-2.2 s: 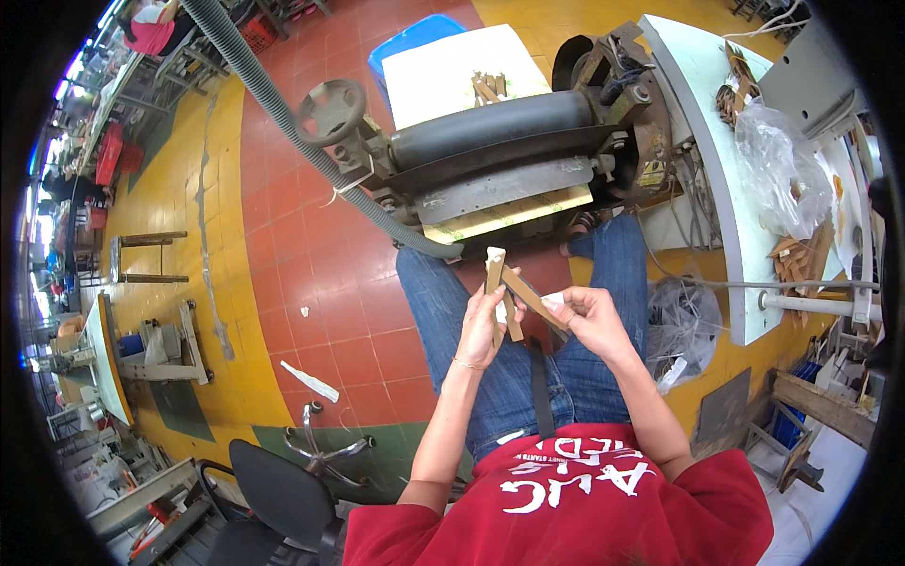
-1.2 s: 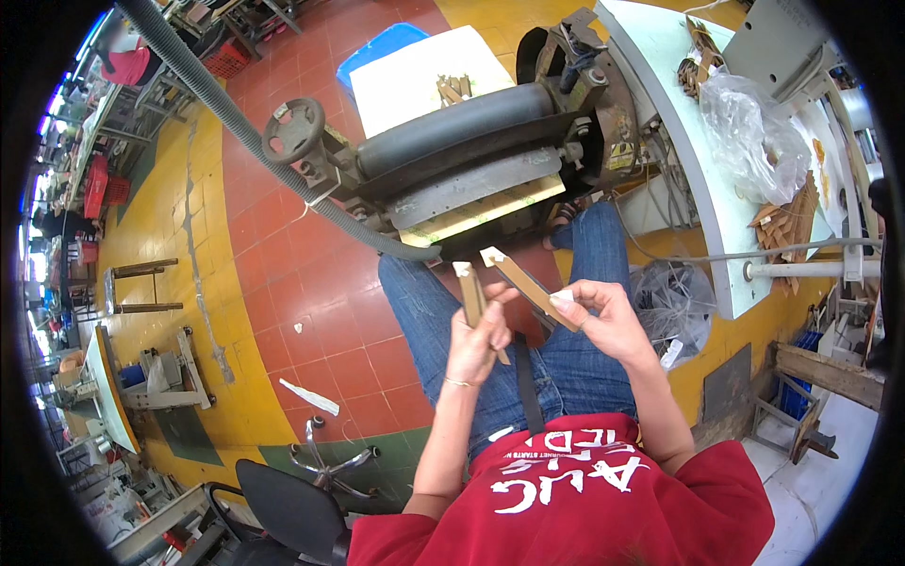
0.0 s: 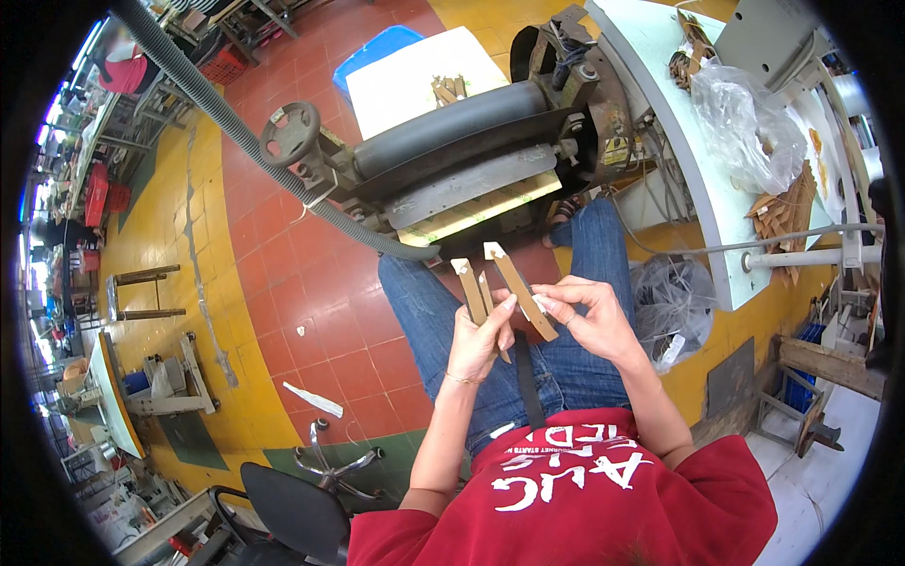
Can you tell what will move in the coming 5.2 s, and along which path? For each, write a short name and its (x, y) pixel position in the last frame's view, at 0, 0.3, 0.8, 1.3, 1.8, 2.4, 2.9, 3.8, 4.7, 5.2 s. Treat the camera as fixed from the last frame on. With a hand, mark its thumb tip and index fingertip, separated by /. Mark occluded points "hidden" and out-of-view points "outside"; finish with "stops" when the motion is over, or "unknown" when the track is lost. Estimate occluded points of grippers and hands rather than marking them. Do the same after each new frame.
brown leather strip with white tabs: (520, 291) (522, 296) (525, 295) (505, 282) (502, 215) (505, 207) (499, 178) hidden hidden hidden
brown leather strip with white tabs: (488, 301) (487, 302) (490, 304) (480, 295) (460, 261) (480, 273) (478, 278) (487, 251) (488, 234) (490, 240)
brown leather strip with white tabs: (472, 294) (470, 294) (473, 301) (463, 293) (443, 263) (463, 273) (460, 281) (458, 260) (450, 253) (451, 257)
left hand: (510, 300)/(512, 295) (509, 299)/(511, 298) (516, 302)/(515, 299) (510, 297)/(503, 285) (472, 247)/(465, 235) (468, 260)/(487, 250) (465, 266)/(485, 255) (463, 242)/(479, 227) (469, 241)/(470, 227) (481, 246)/(471, 239)
right hand: (544, 305)/(537, 290) (544, 305)/(534, 286) (547, 300)/(541, 298) (531, 304)/(528, 304) (519, 240)/(512, 243) (527, 231)/(519, 231) (525, 207)/(518, 207) (519, 272)/(518, 274) (516, 257)/(518, 245) (501, 270)/(509, 258)

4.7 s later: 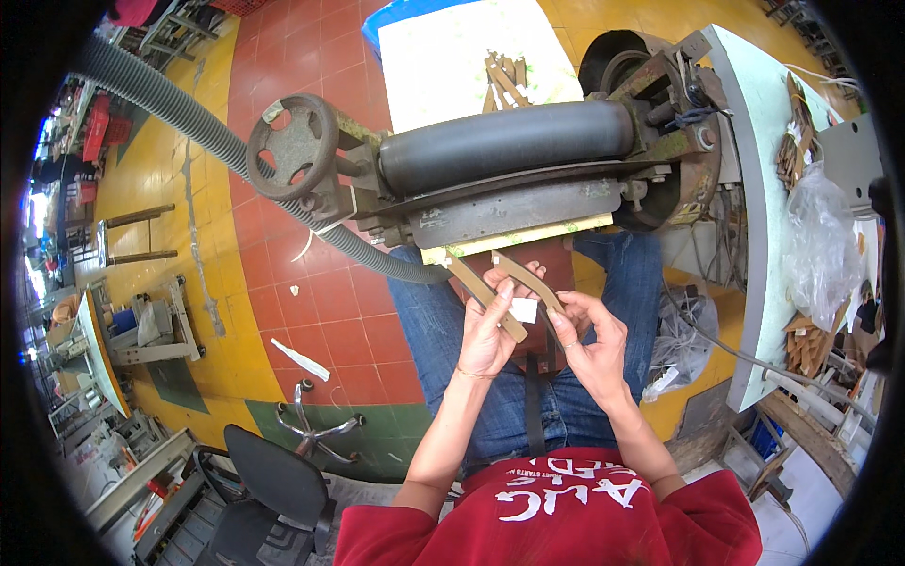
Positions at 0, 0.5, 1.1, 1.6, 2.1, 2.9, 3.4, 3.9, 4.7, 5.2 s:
brown leather strip with white tabs: (530, 282) (531, 290) (540, 303) (538, 340) (548, 362) (559, 365) (549, 358) (544, 257) hidden hidden
brown leather strip with white tabs: (484, 296) (485, 304) (486, 319) (484, 333) (480, 354) (495, 345) (493, 337) (491, 269) (505, 301) (519, 314)
small white paper square: (523, 308) (527, 312) (541, 328) (625, 348) (581, 388) (568, 385) (563, 374) hidden hidden hidden
left hand: (508, 289)/(510, 266) (522, 299)/(511, 286) (532, 312)/(521, 304) (525, 339)/(509, 310) (544, 366)/(519, 330) (559, 370)/(546, 337) (555, 365)/(544, 331) (539, 272)/(524, 246) (491, 287)/(523, 262) (515, 307)/(541, 282)
right hand: (556, 317)/(561, 302) (536, 327)/(548, 313) (546, 344)/(553, 333) (631, 363)/(644, 357) (593, 398)/(592, 384) (588, 383)/(584, 362) (580, 375)/(578, 346) (564, 296)/(555, 293) (537, 328)/(525, 326) (549, 326)/(543, 322)

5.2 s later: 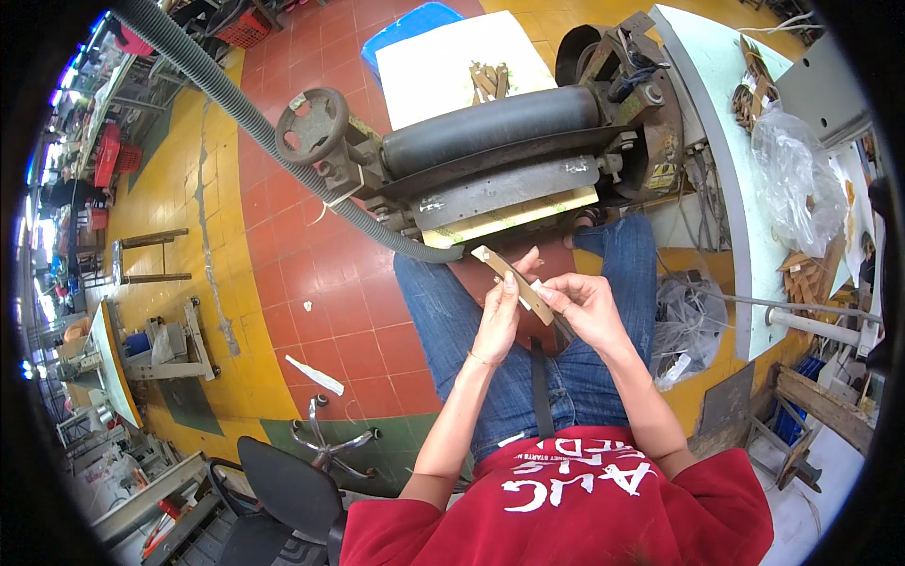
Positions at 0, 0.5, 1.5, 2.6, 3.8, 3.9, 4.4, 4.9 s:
brown leather strip with white tabs: (515, 283) (516, 284) (530, 184) hidden hidden hidden hidden hidden
bunch of brown leather strips: (489, 82) (489, 82) (489, 82) (499, 97) (473, 56) (469, 33) (541, 236) (554, 369)
left hand: (510, 273)/(534, 253) (527, 280)/(527, 259) (502, 269)/(507, 262) (501, 272)/(511, 269) (500, 270)/(510, 268) (496, 263)/(510, 263) (462, 266)/(564, 252) (539, 346)/(587, 337)
right hand: (545, 292)/(539, 290) (541, 288)/(536, 287) (546, 202)/(540, 210) (484, 102)/(514, 55) (453, 42)/(462, 36) (443, 20)/(453, 18) (487, 186)/(496, 175) (526, 346)/(540, 315)

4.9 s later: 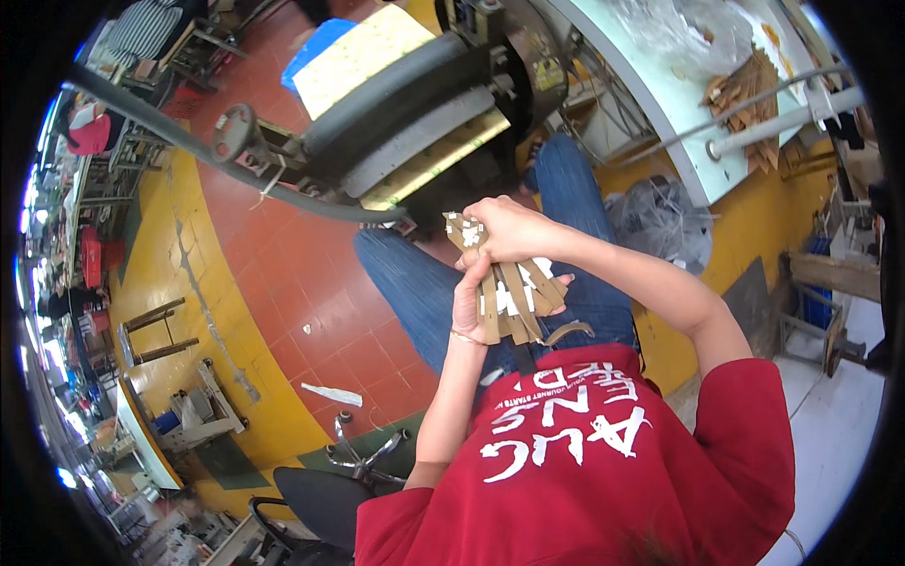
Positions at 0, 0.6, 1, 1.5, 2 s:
bunch of brown leather strips: (503, 279) (470, 252) (443, 254) (429, 254) (425, 259)
left hand: (472, 255)/(528, 240) (470, 236)/(484, 211) (440, 231)/(444, 209) (432, 233)/(435, 205) (421, 241)/(420, 215)
right hand: (466, 263)/(476, 235) (540, 329)/(537, 295) (530, 312)/(534, 291) (522, 284)/(520, 295) (517, 292)/(515, 305)

